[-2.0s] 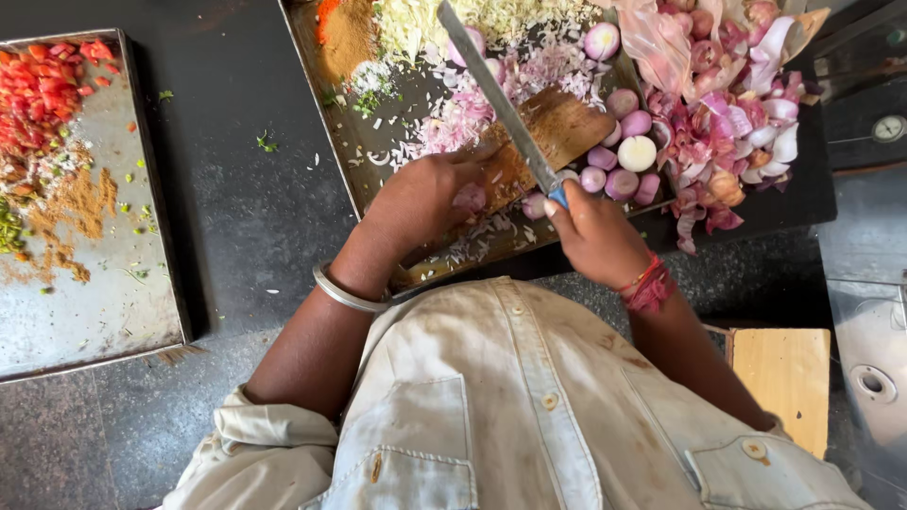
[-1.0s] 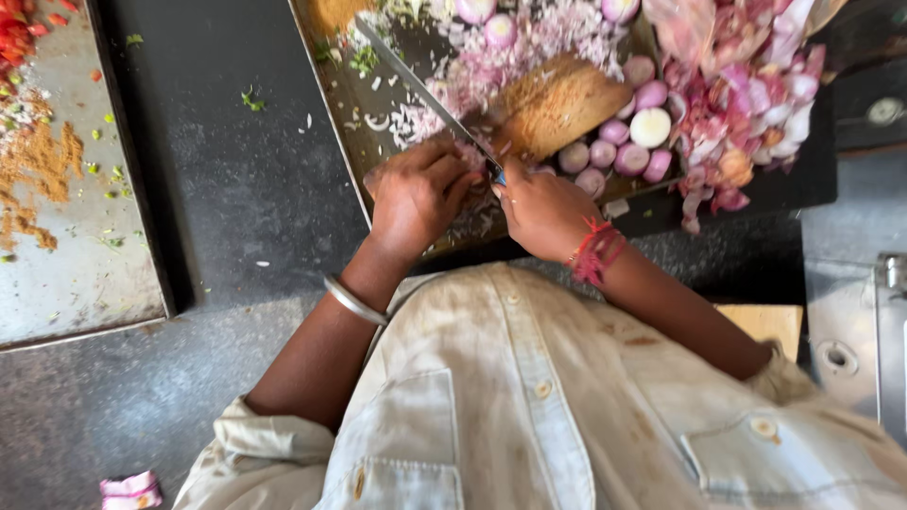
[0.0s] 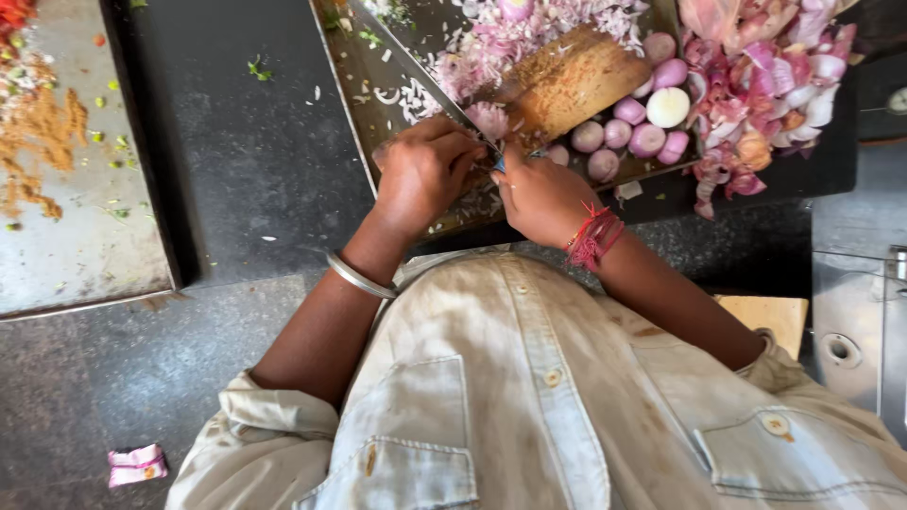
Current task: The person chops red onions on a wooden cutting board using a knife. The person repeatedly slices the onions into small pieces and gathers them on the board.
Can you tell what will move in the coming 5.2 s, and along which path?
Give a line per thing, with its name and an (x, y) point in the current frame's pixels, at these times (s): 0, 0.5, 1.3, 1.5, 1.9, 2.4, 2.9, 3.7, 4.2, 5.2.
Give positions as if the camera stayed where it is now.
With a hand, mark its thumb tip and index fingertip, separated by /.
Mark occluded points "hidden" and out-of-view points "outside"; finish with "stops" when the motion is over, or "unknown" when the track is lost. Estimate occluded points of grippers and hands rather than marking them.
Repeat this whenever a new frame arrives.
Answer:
long knife with blue handle: (437, 91) (509, 52) (482, 66) (478, 51) (472, 77) (491, 36) (463, 68) (487, 57) (471, 63) (486, 121)
peeled red onion half: (485, 125) (477, 128) (500, 124) (495, 124) (504, 123) (506, 124) (511, 108) (510, 117) (509, 99) (505, 97)
left hand: (477, 157)/(472, 152) (482, 165)/(456, 107) (484, 149)/(468, 109) (487, 141)/(482, 113) (490, 140)/(494, 127) (493, 131)/(498, 126) (489, 134)/(495, 124) (490, 126)/(491, 122) (487, 129)/(488, 125) (464, 130)/(424, 77)
right hand: (501, 179)/(518, 169) (557, 156)/(569, 148) (539, 167)/(553, 149) (533, 168)/(547, 154) (528, 174)/(542, 162) (543, 147)/(555, 136) (514, 156)/(532, 151) (539, 146)/(558, 137) (518, 154)/(537, 148) (538, 173)/(548, 153)

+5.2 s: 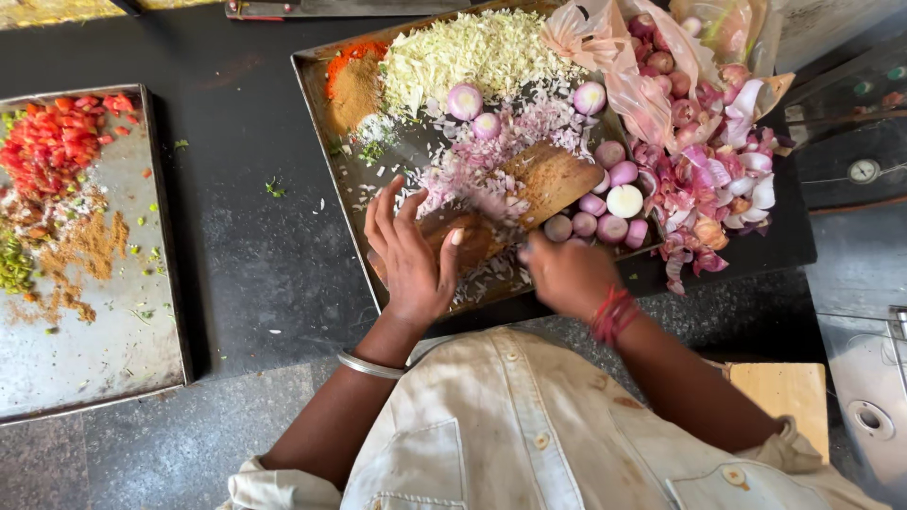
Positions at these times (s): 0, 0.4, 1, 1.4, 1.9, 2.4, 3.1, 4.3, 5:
long knife with blue handle: (475, 215) (478, 238) (516, 82) (519, 161) (464, 171) (434, 190) (438, 196) (436, 191) (494, 134)
peeled red onion half: (489, 195) (512, 169) hidden hidden hidden hidden hidden hidden hidden
peeled red onion half: (524, 252) (524, 252) (503, 241) (468, 243) (420, 245) (467, 237) (476, 233) stops
left hand: (453, 226)/(418, 188) (458, 229)/(416, 188) (486, 261)/(492, 234) (490, 287)/(487, 272) (429, 249)/(409, 226) (474, 255)/(468, 248) (469, 240)/(471, 240) (467, 239)/(473, 238) (469, 261)/(476, 208)
right hand: (523, 256)/(531, 238) (537, 282)/(538, 260) (588, 175)/(591, 155) (570, 249)/(578, 242) (529, 248)/(536, 240) (500, 258)/(511, 245) (499, 260)/(510, 242) (488, 256)/(504, 249) (531, 224)/(536, 219)

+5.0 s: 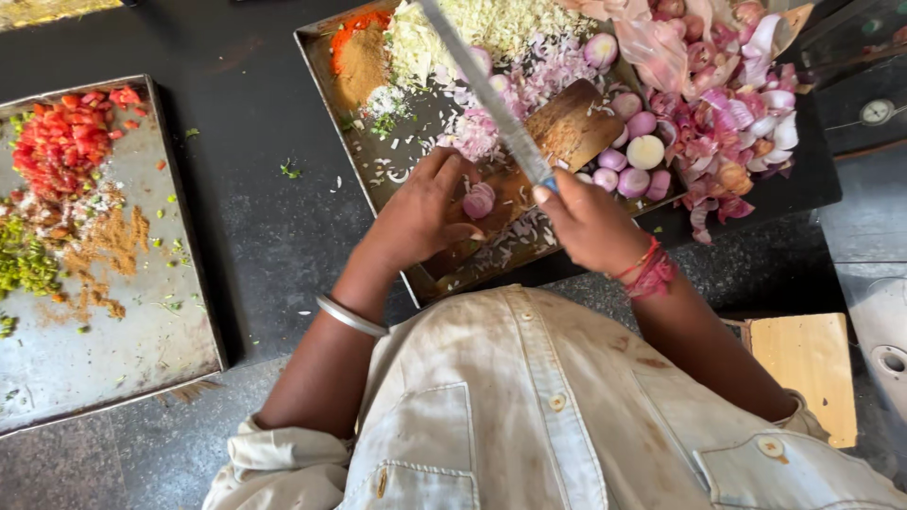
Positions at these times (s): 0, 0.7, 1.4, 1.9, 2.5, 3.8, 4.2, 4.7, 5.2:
long knife with blue handle: (493, 102) (434, 156) (433, 162) (430, 164) (431, 169) (473, 129) (485, 106) (490, 120) (477, 141)
peeled red onion half: (478, 200) (470, 207) (477, 205) (477, 200) (480, 197) (489, 188) (488, 187) (491, 198) (501, 195)
left hand: (474, 235)/(478, 179) (473, 216)/(472, 211) (466, 218)/(471, 216) (467, 216)/(469, 215) (468, 218)/(469, 217) (484, 202)/(478, 180) (480, 193)/(478, 163) (486, 180)/(492, 166) (498, 207)/(496, 184)
right hand: (536, 193)/(541, 189) (500, 230)/(516, 219) (496, 232)/(510, 224) (497, 234)/(513, 226) (490, 235)/(505, 225) (535, 215)/(549, 207) (543, 193)/(558, 184) (544, 208)/(555, 197) (538, 222)/(549, 203)

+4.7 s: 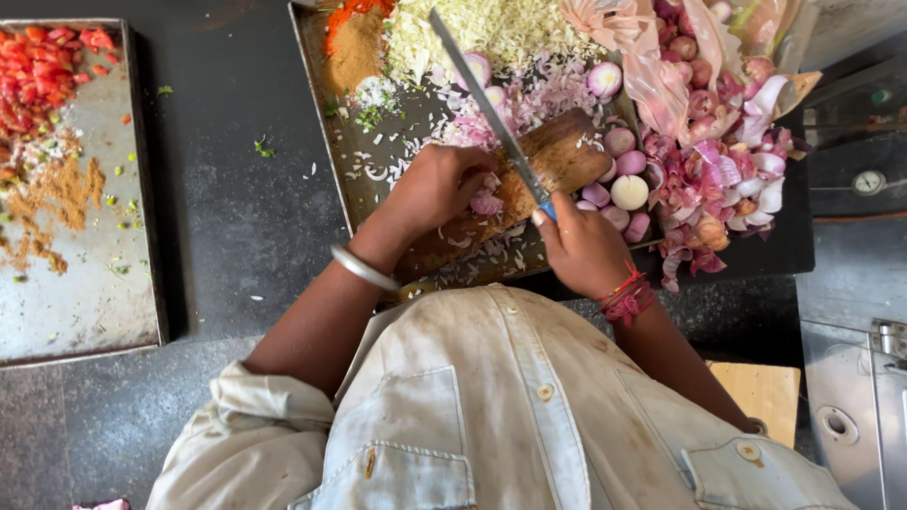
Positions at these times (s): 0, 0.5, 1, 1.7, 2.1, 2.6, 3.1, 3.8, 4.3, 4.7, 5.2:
long knife with blue handle: (496, 122) (480, 140) (481, 124) (465, 142) (457, 145) (460, 141) (526, 119) (474, 137) (453, 139) (451, 186) (497, 180)
peeled red onion half: (486, 198) (495, 198) (493, 189) (492, 190) (490, 184) (489, 190) (510, 187) (489, 188) (488, 184) (504, 181) (539, 161)
left hand: (483, 179)/(492, 167) (492, 209)/(492, 186) (480, 207)/(482, 176) (481, 200)/(482, 197) (480, 201)/(481, 198) (484, 206)/(482, 197) (500, 193)/(497, 192) (477, 214)/(475, 197) (475, 214)/(475, 197) (474, 212)/(436, 146) (481, 200)/(444, 137)
right hand: (536, 216)/(548, 207) (528, 229)/(541, 213) (528, 218)/(544, 218) (511, 220)/(529, 222) (506, 223)/(525, 223) (511, 216)/(528, 217) (552, 216)/(561, 217) (526, 215)/(540, 206) (515, 212)/(534, 205) (520, 254)/(531, 242) (562, 247)/(569, 222)

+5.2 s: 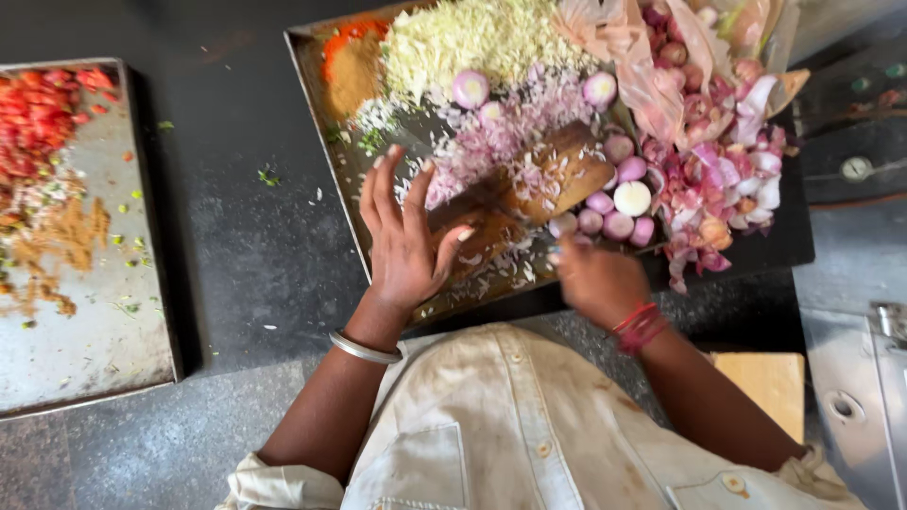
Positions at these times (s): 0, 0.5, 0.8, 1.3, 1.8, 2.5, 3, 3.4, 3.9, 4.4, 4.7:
long knife with blue handle: (489, 195) (527, 126) (526, 106) (519, 105) (501, 132) (488, 149) (462, 106) (445, 129) (446, 132) (458, 136) (450, 141)
peeled red onion half: (492, 113) (492, 113) (427, 110) (435, 99) (438, 230) (498, 192) (494, 192) (503, 195) (507, 189) stops
left hand: (472, 224)/(429, 163) (449, 203)/(423, 157) (407, 122)/(437, 99) (441, 123)/(446, 86) (446, 255)/(454, 215) (507, 211)/(484, 180) (491, 206)/(484, 205) (491, 205)/(486, 203) (493, 205)/(493, 200) (503, 212)/(496, 203) (499, 215)/(496, 207)
right hand: (559, 259)/(564, 233) (586, 225)/(592, 203) (568, 216)/(575, 214) (567, 217)/(570, 213) (559, 220)/(562, 203) (542, 224)/(554, 212) (529, 211)/(538, 200) (533, 218)/(530, 192) (534, 226)/(533, 199) (525, 222)/(536, 210) (517, 222)/(530, 212)

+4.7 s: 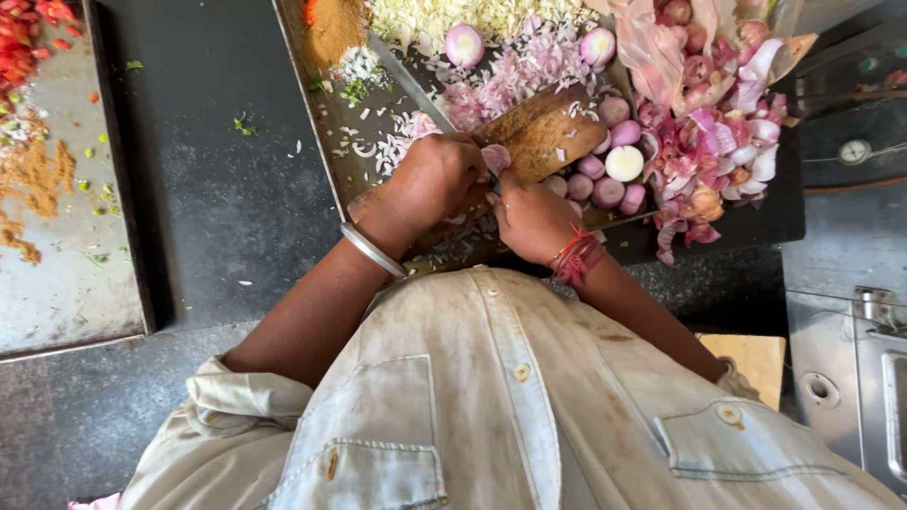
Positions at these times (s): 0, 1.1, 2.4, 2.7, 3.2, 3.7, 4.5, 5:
long knife with blue handle: (432, 111) (445, 97) (456, 121) (459, 116) (463, 108) (462, 103) (473, 104) (462, 107)
peeled red onion half: (495, 159) (495, 156) (475, 171) (478, 170) stops
left hand: (479, 188)/(476, 180) (476, 184)/(476, 176) (480, 187)/(477, 157) (477, 187)/(472, 161) (480, 186)/(471, 150) (482, 180)/(478, 165) (480, 184)/(482, 174) (474, 183)/(475, 176)

